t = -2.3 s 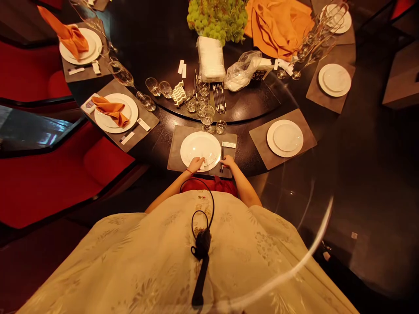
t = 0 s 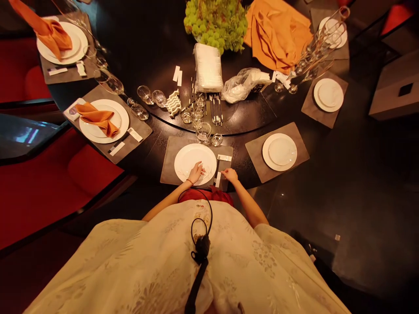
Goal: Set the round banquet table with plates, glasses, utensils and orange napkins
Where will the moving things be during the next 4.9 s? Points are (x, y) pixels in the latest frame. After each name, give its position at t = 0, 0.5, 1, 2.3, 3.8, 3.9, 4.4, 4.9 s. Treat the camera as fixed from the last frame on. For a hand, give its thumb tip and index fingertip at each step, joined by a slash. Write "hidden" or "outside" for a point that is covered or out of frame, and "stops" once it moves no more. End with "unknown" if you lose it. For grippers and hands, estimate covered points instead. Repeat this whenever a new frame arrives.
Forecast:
clear plastic bag of packets: (240, 85) (236, 88) hidden (245, 105) stops
white wet wipe packet with purple print: hidden hidden hidden (249, 135) (170, 171) stops
left hand: (202, 165)/(202, 163) (205, 161)/(208, 163) (206, 158)/(207, 158) (210, 163)/(213, 162) (171, 178)/(166, 172) (171, 177)/(166, 173) (173, 164)/(172, 160) (165, 150)/(166, 148)
right hand: (222, 171)/(223, 173) (237, 86)/(240, 88) unknown

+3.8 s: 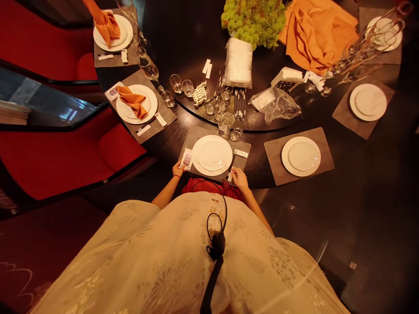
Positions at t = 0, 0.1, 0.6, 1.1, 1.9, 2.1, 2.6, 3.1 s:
left hand: (187, 165)/(183, 160) (187, 165)/(182, 160) (191, 152)/(190, 149) (185, 138)/(187, 137) (202, 123)/(203, 124) (207, 118)/(209, 120) (196, 113)/(197, 115) (204, 127)/(200, 123)
right hand: (232, 173)/(230, 171) (233, 171)/(230, 169) (226, 163)/(226, 165) (228, 159)/(228, 161) (259, 140)/(256, 130) (258, 141)/(255, 131) (258, 141)/(253, 139) (303, 81)/(299, 83)

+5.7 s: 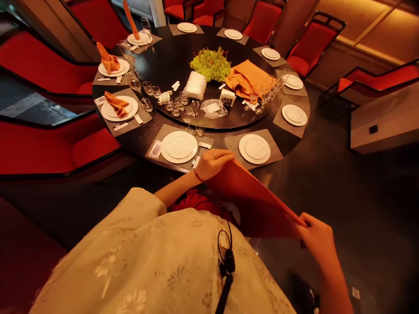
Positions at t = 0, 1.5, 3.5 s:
orange cloth napkin: (252, 202) (266, 128) (242, 142)
left hand: (226, 160)/(235, 160) (268, 116)/(268, 116) (234, 160)/(231, 159)
right hand: (291, 219)/(302, 232) (270, 126)/(269, 129) (257, 157)/(258, 158)

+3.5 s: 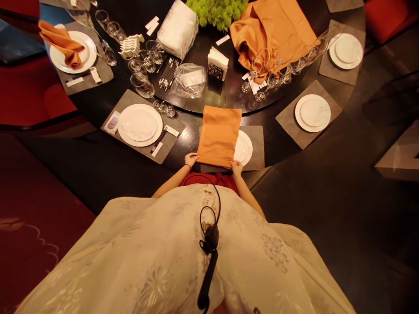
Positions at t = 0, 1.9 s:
orange cloth napkin: (219, 136) (207, 146)
left hand: (201, 156)/(198, 154) (189, 149)/(189, 148)
right hand: (230, 160)/(232, 160) (224, 153)/(223, 154)

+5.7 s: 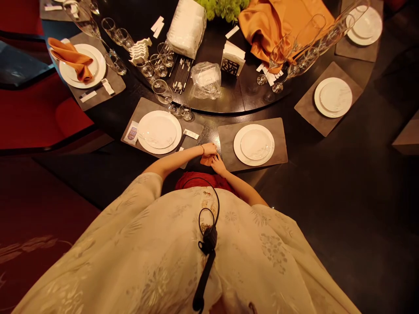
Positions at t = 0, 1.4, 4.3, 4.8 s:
orange cloth napkin: (208, 160) (165, 133) hidden (145, 131)
red armchair with black frame: hidden hidden outside (121, 297)
right hand: (211, 164)/(206, 158) (165, 134)/(163, 132) outside unknown

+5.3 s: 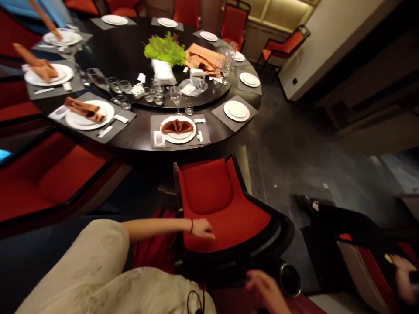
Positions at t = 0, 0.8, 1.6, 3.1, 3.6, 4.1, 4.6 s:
red armchair with black frame: (219, 214) (194, 217) (200, 198) (214, 149) stops
clear wine glass: hidden hidden hidden (228, 79) (227, 89) (226, 93) (225, 98)
left hand: (211, 238)/(205, 237) (170, 280)/(153, 274) (234, 184)/(230, 182) (224, 101)/(219, 98) (228, 96)/(223, 92) unknown
right hand: (272, 273)/(270, 261) (249, 230)/(250, 232) unknown

